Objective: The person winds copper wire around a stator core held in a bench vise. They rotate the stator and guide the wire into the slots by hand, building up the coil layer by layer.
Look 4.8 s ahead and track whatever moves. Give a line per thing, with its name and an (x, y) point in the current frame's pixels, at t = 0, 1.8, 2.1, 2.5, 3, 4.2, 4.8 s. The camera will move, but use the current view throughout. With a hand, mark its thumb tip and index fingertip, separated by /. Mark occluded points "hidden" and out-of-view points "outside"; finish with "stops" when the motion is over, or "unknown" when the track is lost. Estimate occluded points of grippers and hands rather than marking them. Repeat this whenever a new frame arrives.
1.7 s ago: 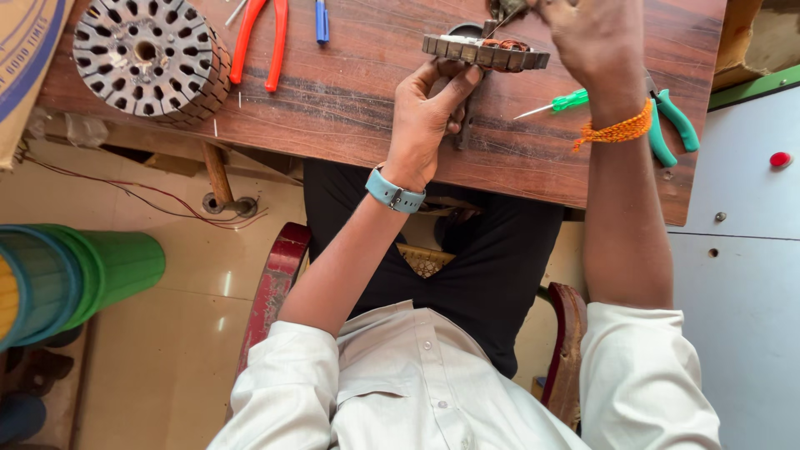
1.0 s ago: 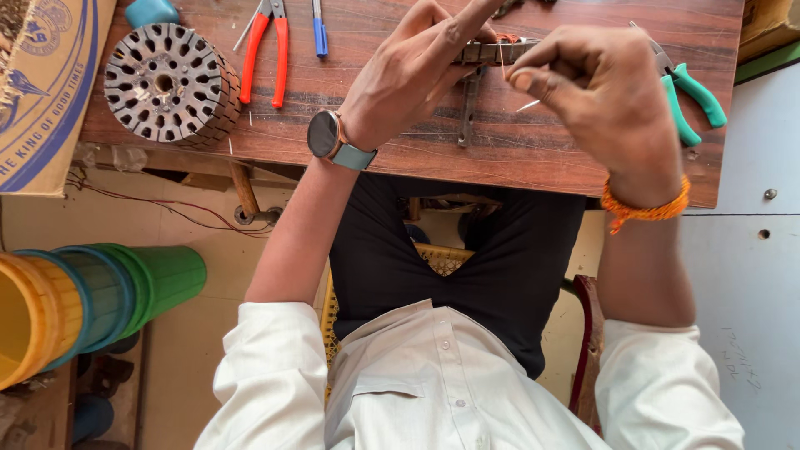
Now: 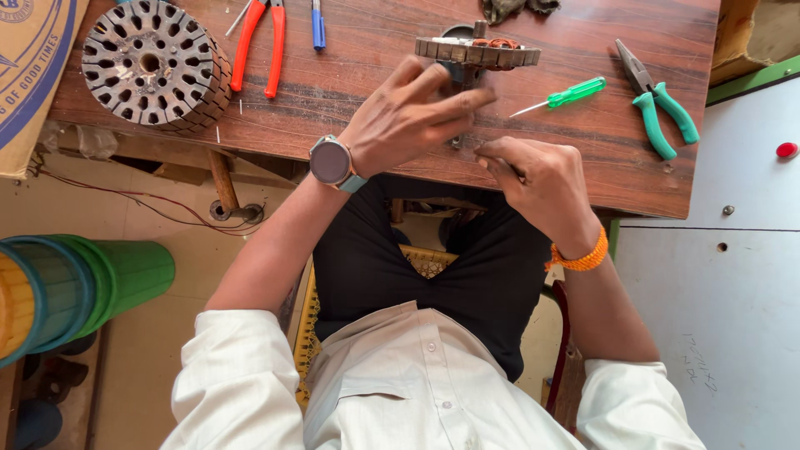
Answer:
left hand: (450, 124)/(462, 115) (477, 71)/(498, 18) (481, 75)/(490, 19) (472, 79)/(495, 32) (480, 83)/(493, 28) (465, 77)/(476, 24) (465, 79)/(479, 12)
right hand: (490, 158)/(481, 151) outside/(613, 5) (526, 69)/(527, 67) (480, 126)/(485, 122) (469, 151)/(471, 143) (455, 144)/(463, 139) (455, 146)/(462, 138)

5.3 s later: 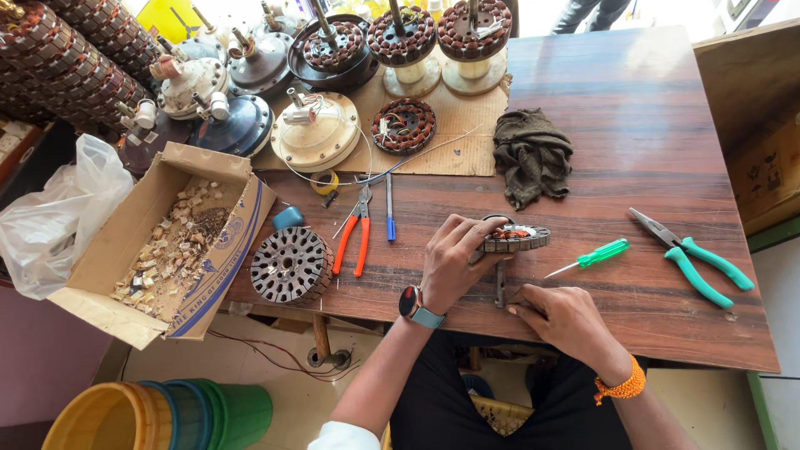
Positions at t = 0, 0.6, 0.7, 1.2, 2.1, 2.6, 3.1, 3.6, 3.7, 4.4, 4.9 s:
left hand: (506, 254)/(503, 215) (509, 255)/(502, 218) (509, 255)/(501, 217) (505, 255)/(501, 218) (506, 254)/(502, 216) (515, 251)/(506, 219) (516, 249)/(510, 219) (506, 259)/(505, 228) (497, 262)/(505, 229) (484, 258)/(500, 227) (500, 274)/(504, 238)
right hand: (511, 310)/(521, 300) (512, 310)/(520, 301) (512, 311)/(519, 301) (512, 323)/(522, 313) (512, 327)/(526, 317) (520, 345)/(544, 328) (524, 343)/(544, 330) (564, 272)/(567, 268) (550, 268)/(553, 265) (503, 270)/(513, 265) (523, 272)/(525, 273)

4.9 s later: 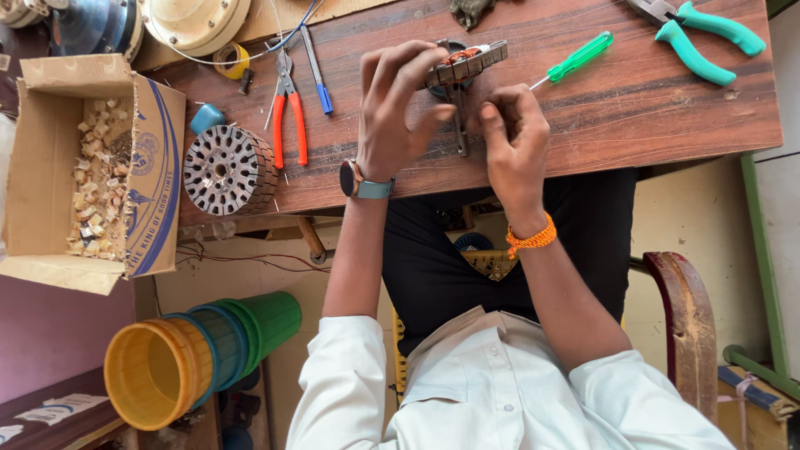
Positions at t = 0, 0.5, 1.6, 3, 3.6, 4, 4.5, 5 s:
thin copper wire strand: hidden hidden (479, 13) hidden hidden (456, 32) (470, 26) outside
left hand: (449, 109)/(446, 63) (462, 111)/(461, 99) (468, 75)/(465, 65) (467, 121)/(467, 106) (463, 90)/(464, 82) (469, 89)/(467, 81) (467, 78)/(469, 74) (462, 72)/(453, 37)
right hand: (478, 103)/(481, 104) (491, 119)/(492, 113) outside (503, 138)/(493, 129) (457, 30)/(449, 31) (466, 8)/(464, 9) outside outside

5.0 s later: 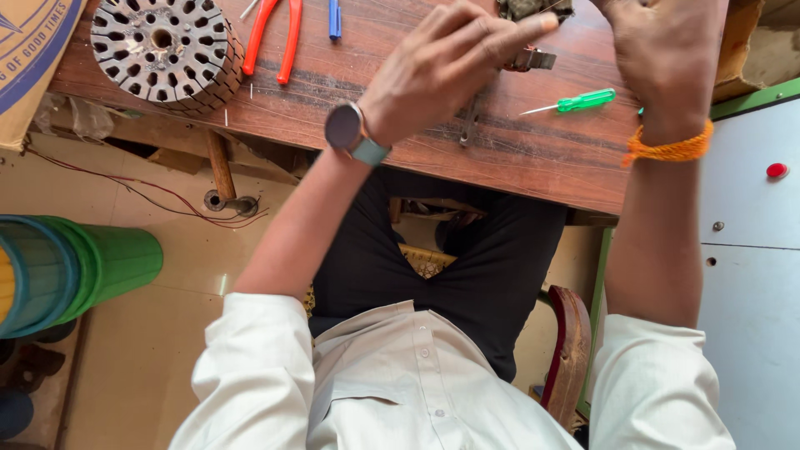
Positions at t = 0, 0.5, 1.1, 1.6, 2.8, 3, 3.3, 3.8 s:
thin copper wire strand: (550, 8) (519, 60) (490, 90) hidden hidden hidden hidden (508, 57)
left hand: (496, 63)/(530, 19) (484, 61)/outside (476, 60)/(519, 19) (464, 110)/(479, 97) (486, 74)/(483, 65) (487, 74)/(482, 70) (486, 77)/(514, 37) (474, 67)/(530, 1)
right hand: outside (530, 76)/(530, 72) (495, 111)/(499, 111) (511, 124)/(518, 118) (525, 3)/(516, 1) outside/(548, 6) (581, 11)/(595, 13) (521, 63)/(523, 53)

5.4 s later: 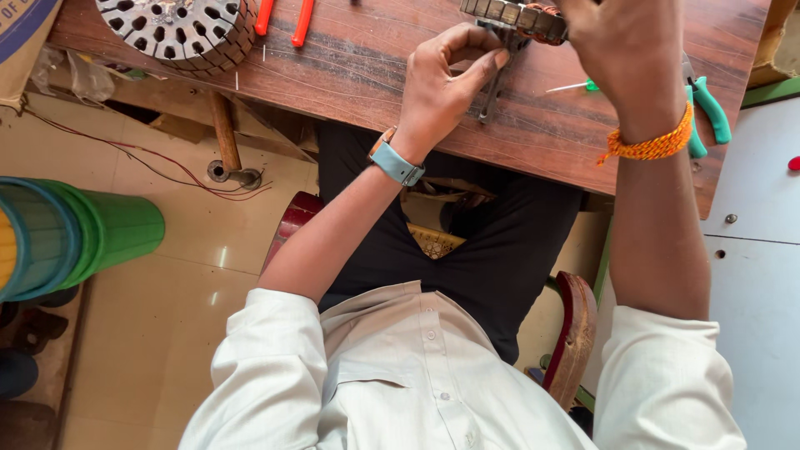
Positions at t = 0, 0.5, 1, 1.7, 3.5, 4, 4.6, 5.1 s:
stator core with copper coils: (518, 18) (524, 22) (531, 28) (533, 25) (527, 18) (535, 23) (542, 25) (524, 17)
left hand: (504, 54)/(499, 48) (518, 42)/(511, 34) (491, 27)/outside (502, 55)/(545, 38) (510, 40)/(510, 39) (518, 33)/outside (520, 36)/(559, 3) (508, 74)/(504, 61)

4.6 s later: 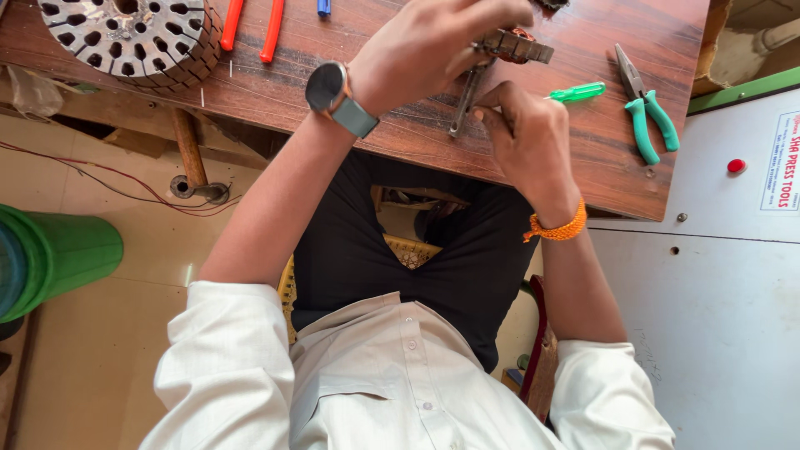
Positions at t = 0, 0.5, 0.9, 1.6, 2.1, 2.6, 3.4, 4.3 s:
stator core with copper coils: (505, 45) (488, 37) (485, 34) (489, 38) (498, 47) (499, 45) (480, 29) (480, 29)
left hand: (485, 54)/(520, 26) (475, 90)/(471, 78) (476, 65)/(475, 61) (475, 57)/(468, 51) (468, 48)/outside (483, 65)/(514, 18) (472, 91)/(480, 71) (434, 164)/(439, 167)
right hand: (482, 107)/(488, 106) (519, 86)/(528, 88) outside/(512, 1) unknown

